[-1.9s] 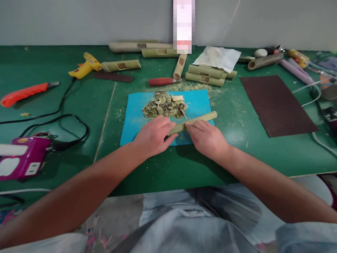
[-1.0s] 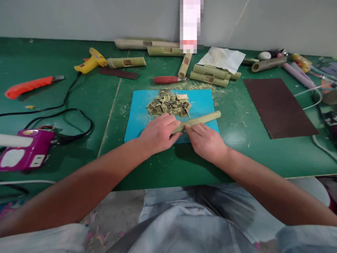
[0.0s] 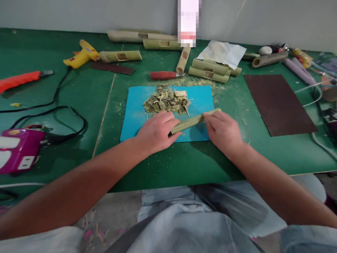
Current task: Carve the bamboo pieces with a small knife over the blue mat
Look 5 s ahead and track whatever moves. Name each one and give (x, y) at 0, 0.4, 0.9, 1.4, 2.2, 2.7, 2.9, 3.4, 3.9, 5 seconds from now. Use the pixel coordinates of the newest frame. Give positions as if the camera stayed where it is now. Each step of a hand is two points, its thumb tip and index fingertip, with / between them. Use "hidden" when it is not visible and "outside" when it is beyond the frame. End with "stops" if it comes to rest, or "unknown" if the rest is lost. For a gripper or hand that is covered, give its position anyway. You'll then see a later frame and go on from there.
small worn sandpaper scrap: (203, 117) (199, 119) (184, 125) (206, 115) (195, 120) (202, 116) (188, 122) (188, 121) (207, 114) (200, 117)
right hand: (190, 121)/(183, 120) (189, 122)/(183, 120) (181, 127)/(174, 125) (191, 118)/(186, 121) (188, 124)/(183, 117) (190, 122)/(185, 115) (181, 128)/(175, 120) (183, 126)/(177, 119) (192, 118)/(187, 117) (190, 121)/(184, 118)

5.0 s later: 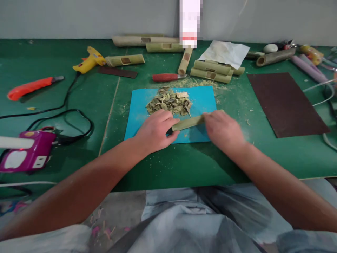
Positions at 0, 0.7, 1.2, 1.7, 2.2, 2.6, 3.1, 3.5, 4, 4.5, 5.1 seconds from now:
small worn sandpaper scrap: (203, 117) (200, 118) (217, 114) (201, 119) (217, 113) (210, 115) (186, 127) (197, 121) (187, 128) (177, 119) (174, 118)
left hand: (164, 128)/(166, 122) (164, 128)/(166, 123) (164, 129)/(165, 122) (163, 128)/(165, 122) (163, 128)/(165, 122) (164, 129)/(165, 123) (165, 130)/(166, 123) (169, 131)/(169, 120) (172, 131)/(174, 129) (159, 118)/(160, 120) (156, 117)/(158, 118)
right hand: (193, 121)/(187, 119) (192, 122)/(186, 119) (201, 117)/(196, 118) (196, 125)/(190, 119) (201, 119)/(196, 116) (195, 118)/(192, 119) (183, 130)/(175, 130) (186, 122)/(181, 121) (176, 132)/(173, 127) (188, 124)/(189, 111) (196, 126)/(196, 121)

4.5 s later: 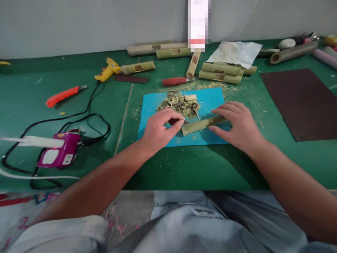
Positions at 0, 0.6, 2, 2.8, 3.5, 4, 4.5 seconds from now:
green bamboo tube: (207, 123) (209, 125) (204, 133) (201, 131) stops
left hand: (168, 121)/(169, 123) (165, 120)/(167, 121) (170, 126)/(173, 117) (163, 129)/(170, 117) (165, 129)/(171, 118) (173, 130)/(173, 118) (173, 130)/(175, 118)
right hand: (196, 127)/(197, 114) (205, 129)/(205, 124) (193, 143)/(199, 142) stops

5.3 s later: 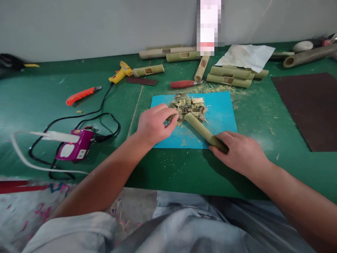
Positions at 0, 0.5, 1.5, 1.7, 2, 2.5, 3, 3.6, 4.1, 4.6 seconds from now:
green bamboo tube: (206, 133) (208, 133) (223, 140) stops
dark red sandpaper strip: (142, 82) (145, 82) (179, 80) (207, 115) (219, 130) (228, 141) (226, 137) (231, 138) (236, 138) (240, 142)
left hand: (162, 116)/(163, 116) (139, 90)/(141, 79) (146, 47)/(141, 49) (181, 87)/(180, 84) (194, 102)/(192, 100) (204, 119)/(207, 109) (199, 117)/(200, 110) (202, 116)/(197, 116) (201, 115)/(196, 118) (202, 119)/(194, 124)
right hand: (198, 146)/(203, 146) (198, 142)/(202, 138) (210, 128)/(207, 121) (206, 116)/(204, 110) (190, 114)/(193, 120) (200, 115)/(202, 122) (201, 116)/(199, 116) (207, 115)/(204, 122) (204, 118)/(205, 116) (207, 117)/(212, 125)

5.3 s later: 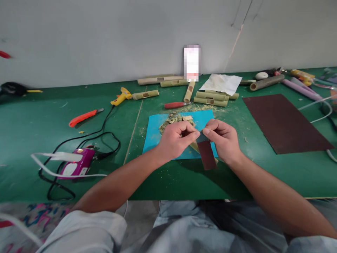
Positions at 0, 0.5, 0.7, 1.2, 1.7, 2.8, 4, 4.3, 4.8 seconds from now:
dark red sandpaper strip: (206, 150) (203, 146) (201, 149) (199, 146) (200, 139) (197, 136) (218, 86) hidden hidden
small dark red sandpaper piece: hidden hidden hidden hidden hidden hidden (168, 110) (171, 122) (178, 130)
left hand: (185, 133)/(179, 140) (178, 127)/(173, 137) (176, 128)/(168, 138) (175, 123)/(168, 132) (172, 120)/(176, 126) (167, 113)/(166, 122) (151, 109)/(153, 112) (156, 118)/(157, 124) (163, 127)/(159, 133)
right hand: (189, 130)/(194, 137) (182, 135)/(191, 141) (180, 137)/(189, 142) (177, 137)/(184, 144) (180, 135)/(188, 143) (178, 132)/(186, 139) (199, 86)/(202, 90) (196, 108)/(195, 102) (196, 140)/(193, 135)

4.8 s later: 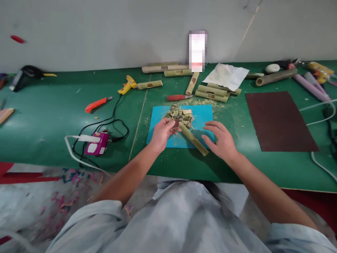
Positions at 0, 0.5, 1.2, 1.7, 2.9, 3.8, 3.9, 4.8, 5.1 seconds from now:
small dark red sandpaper piece: (175, 124) (195, 130) (192, 134) (192, 134) (189, 132) (192, 136) (191, 138) (180, 127) (182, 128)
left hand: (162, 122)/(159, 125) (181, 136)/(181, 134) (179, 139)/(179, 135) (176, 137)/(176, 136) (175, 134)/(173, 137) (175, 140)/(177, 137) (175, 140)/(177, 138) (168, 130)/(169, 128) (168, 131)/(170, 129)
right hand: (189, 135)/(188, 130) (183, 138)/(180, 130) (183, 136)/(182, 136) (177, 139)/(178, 137) (175, 135)/(178, 136) (179, 139)/(178, 141) (180, 140)/(178, 142) (183, 148)/(183, 144) (183, 148)/(183, 144)

